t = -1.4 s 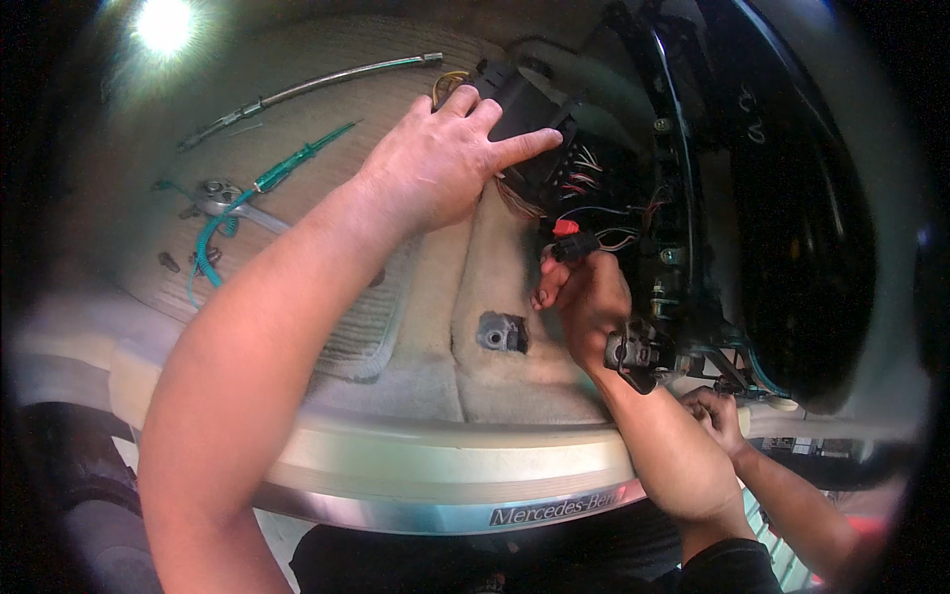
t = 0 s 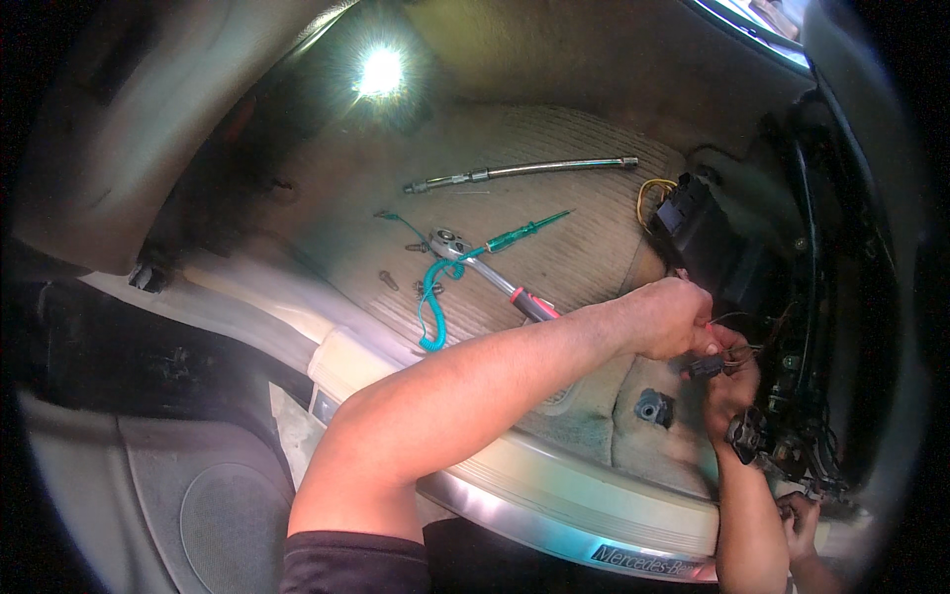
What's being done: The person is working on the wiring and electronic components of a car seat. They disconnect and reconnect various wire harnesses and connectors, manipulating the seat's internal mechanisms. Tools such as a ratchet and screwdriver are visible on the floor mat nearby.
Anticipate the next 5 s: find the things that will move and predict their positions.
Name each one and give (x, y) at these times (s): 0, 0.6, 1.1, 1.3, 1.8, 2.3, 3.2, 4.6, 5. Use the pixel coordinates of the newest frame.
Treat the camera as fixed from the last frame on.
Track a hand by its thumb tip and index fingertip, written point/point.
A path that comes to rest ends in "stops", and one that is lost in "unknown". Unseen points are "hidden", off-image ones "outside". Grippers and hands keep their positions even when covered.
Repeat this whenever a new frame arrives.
black smartphone with flashlight: (380, 77) (380, 77) (380, 77) (380, 77) (380, 77) (380, 77) (393, 95) (649, 276) (657, 281)
left hand: (711, 343)/(693, 330) (702, 344)/(688, 327) (695, 342)/(701, 328) (696, 348)/(708, 332) (697, 337)/(700, 329) (686, 306)/(684, 280) (413, 109)/(391, 110) (595, 297)/(605, 245) (606, 288)/(611, 245)
right hand: (702, 345)/(707, 328) (695, 350)/(699, 334) (706, 341)/(699, 330) (723, 339)/(695, 332) (708, 341)/(699, 330) (694, 362)/(704, 345) (703, 367)/(704, 358) (682, 239)/(639, 223) (682, 239)/(641, 221)

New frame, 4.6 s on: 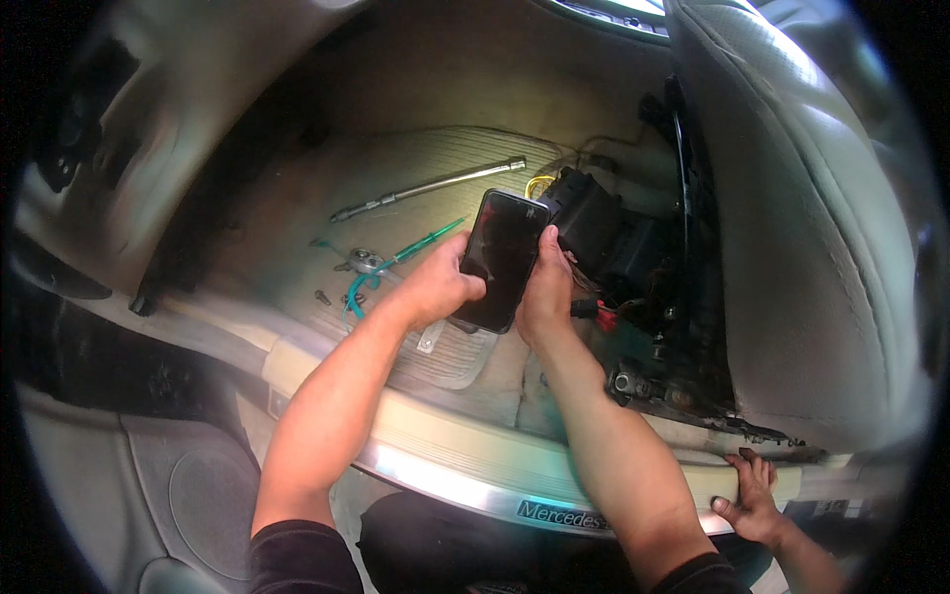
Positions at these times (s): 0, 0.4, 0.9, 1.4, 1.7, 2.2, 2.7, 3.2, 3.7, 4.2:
black smartphone with flashlight: (502, 260) (506, 262) (489, 253) (399, 298) (333, 514) (375, 540) (403, 279) (453, 221) (452, 221) (452, 230)
left hand: (486, 287)/(495, 242) (490, 278)/(496, 242) (477, 231)/(495, 219) (346, 275)/(424, 270) (336, 561)/(340, 485) (388, 582)/(371, 535) (358, 213)/(426, 224) (464, 260)/(450, 200) (456, 261)/(446, 197) (421, 209)/(454, 202)
right hand: (559, 225)/(522, 219) (559, 225)/(523, 217) (536, 235)/(507, 212) (516, 232)/(492, 216) (491, 239)/(461, 231) (480, 240)/(451, 235) (487, 241)/(442, 242) (536, 229)/(495, 216) (533, 232)/(493, 219) (517, 240)/(483, 235)

